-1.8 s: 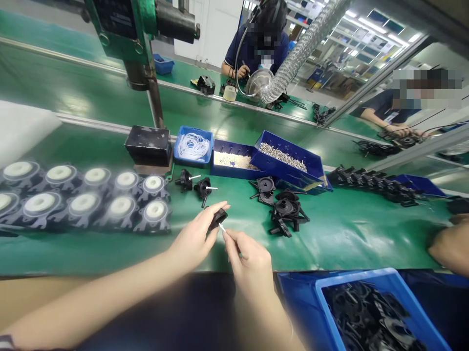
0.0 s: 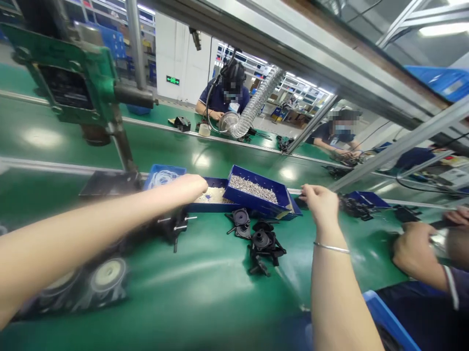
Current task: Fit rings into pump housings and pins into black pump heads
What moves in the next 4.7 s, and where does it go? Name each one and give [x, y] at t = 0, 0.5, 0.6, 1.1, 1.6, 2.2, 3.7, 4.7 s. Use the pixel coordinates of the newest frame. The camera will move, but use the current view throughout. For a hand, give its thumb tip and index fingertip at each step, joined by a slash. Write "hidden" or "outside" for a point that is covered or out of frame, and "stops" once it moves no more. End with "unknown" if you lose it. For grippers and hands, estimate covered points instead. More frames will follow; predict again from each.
black pump head: [258, 262] [258, 262] [258, 262] [258, 262] [258, 262] [258, 262] [258, 262] [199, 269]
small metal pin: hidden hidden hidden [309, 185] [257, 216] [194, 277] [265, 272] [207, 280]
left hand: [196, 194]/[199, 197] [196, 193]/[196, 195] [197, 193]/[197, 195] [212, 189]/[211, 189] [206, 290]/[203, 298] [184, 266]/[189, 262] [207, 280]/[207, 262] [200, 290]/[198, 255]

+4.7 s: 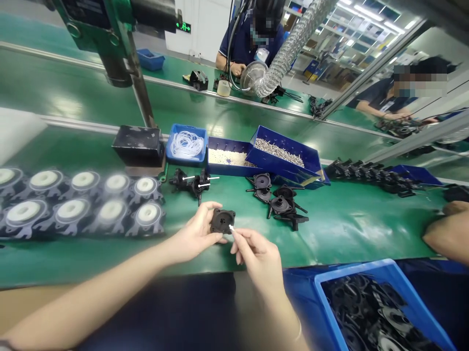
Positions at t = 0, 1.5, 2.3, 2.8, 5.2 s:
small metal pin: [232, 229] [221, 224] [222, 222] [221, 221] hidden
left hand: [228, 234]/[225, 208] [210, 228]/[227, 209] [211, 226]/[226, 207] [212, 226]/[225, 208] [244, 178]/[231, 178]
right hand: [237, 234]/[231, 236] [225, 229]/[222, 237] [227, 232]/[220, 227] [228, 231]/[219, 228] [357, 149]/[351, 156]

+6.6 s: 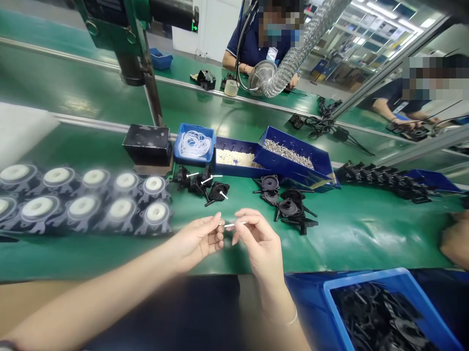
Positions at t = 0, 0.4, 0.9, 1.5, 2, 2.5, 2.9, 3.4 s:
black pump head: [269, 184] [269, 184] [269, 184] [269, 184] [269, 184] [250, 197] [218, 219] [216, 218]
small metal pin: [230, 225] [225, 230] [227, 232] [226, 237] [267, 200] [266, 200] [247, 220] [225, 229]
left hand: [221, 214]/[222, 227] [222, 215]/[220, 231] [225, 215]/[221, 232] [231, 226]/[219, 237] [241, 239]/[238, 221] [236, 238]/[229, 200] [232, 231]/[232, 210] [224, 234]/[228, 207]
right hand: [240, 224]/[238, 225] [229, 233]/[225, 233] [229, 238]/[226, 241] [230, 242]/[229, 251] [265, 206]/[259, 207] [268, 204]/[265, 209] [249, 223]/[244, 227] [229, 238]/[224, 239]

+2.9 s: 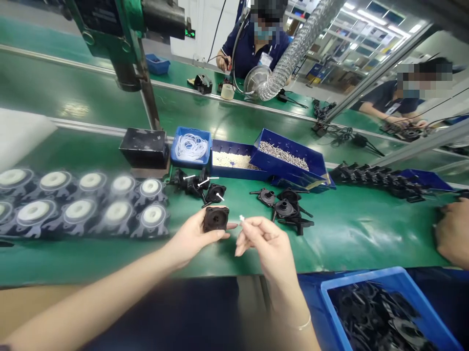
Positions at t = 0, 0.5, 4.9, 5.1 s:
small metal pin: [243, 220] [222, 232] hidden hidden
right hand: [244, 223]/[240, 228] [225, 239]/[220, 240] [296, 227]/[283, 222] [260, 233]/[253, 226]

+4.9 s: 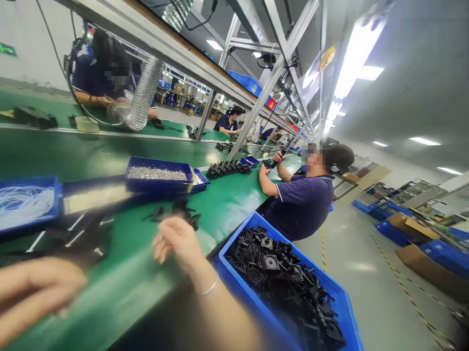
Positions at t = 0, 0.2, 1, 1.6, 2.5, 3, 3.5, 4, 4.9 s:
black pump head: [159, 214] [159, 214] [159, 214] [159, 214] [159, 214] [127, 275] [131, 281] stops
small metal pin: hidden hidden [107, 283] [114, 281] [146, 213] [123, 263] [130, 262] [125, 272] [132, 277]
right hand: [159, 228]/[158, 229] [131, 253]/[132, 251] [106, 287]/[105, 294] [111, 288]/[111, 298] [144, 215]/[145, 220] [118, 262]/[117, 271] [129, 263]/[127, 271] [119, 275]/[116, 281] [128, 277]/[127, 285]

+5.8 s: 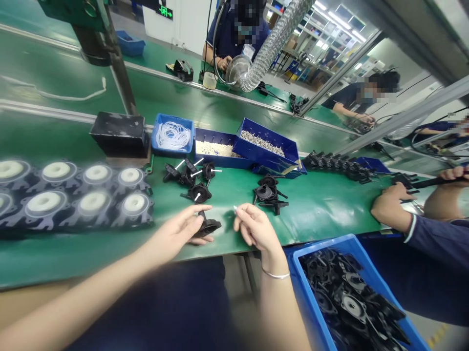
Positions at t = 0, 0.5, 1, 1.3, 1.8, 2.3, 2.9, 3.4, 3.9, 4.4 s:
black pump head: [206, 226] [207, 220] [205, 215] [208, 210] [211, 211] [217, 185] [209, 185] stops
small metal pin: [236, 210] [226, 227] [210, 221] [210, 220] [212, 218] [224, 185] stops
left hand: [206, 216]/[211, 209] [202, 204]/[216, 209] [200, 207]/[212, 203] [204, 215]/[213, 202] [212, 222]/[214, 201] [200, 245]/[209, 213] [210, 148]/[207, 154] [210, 154]/[210, 154] [222, 138]/[213, 139] [229, 229]/[218, 241]
right hand: [239, 210]/[238, 215] [230, 228]/[227, 233] [213, 226]/[210, 233] [214, 227]/[212, 239] [217, 220]/[213, 230] [225, 185]/[224, 186] [305, 152]/[304, 160] [289, 162]/[287, 163] [287, 154]/[290, 160] [339, 144]/[330, 149]

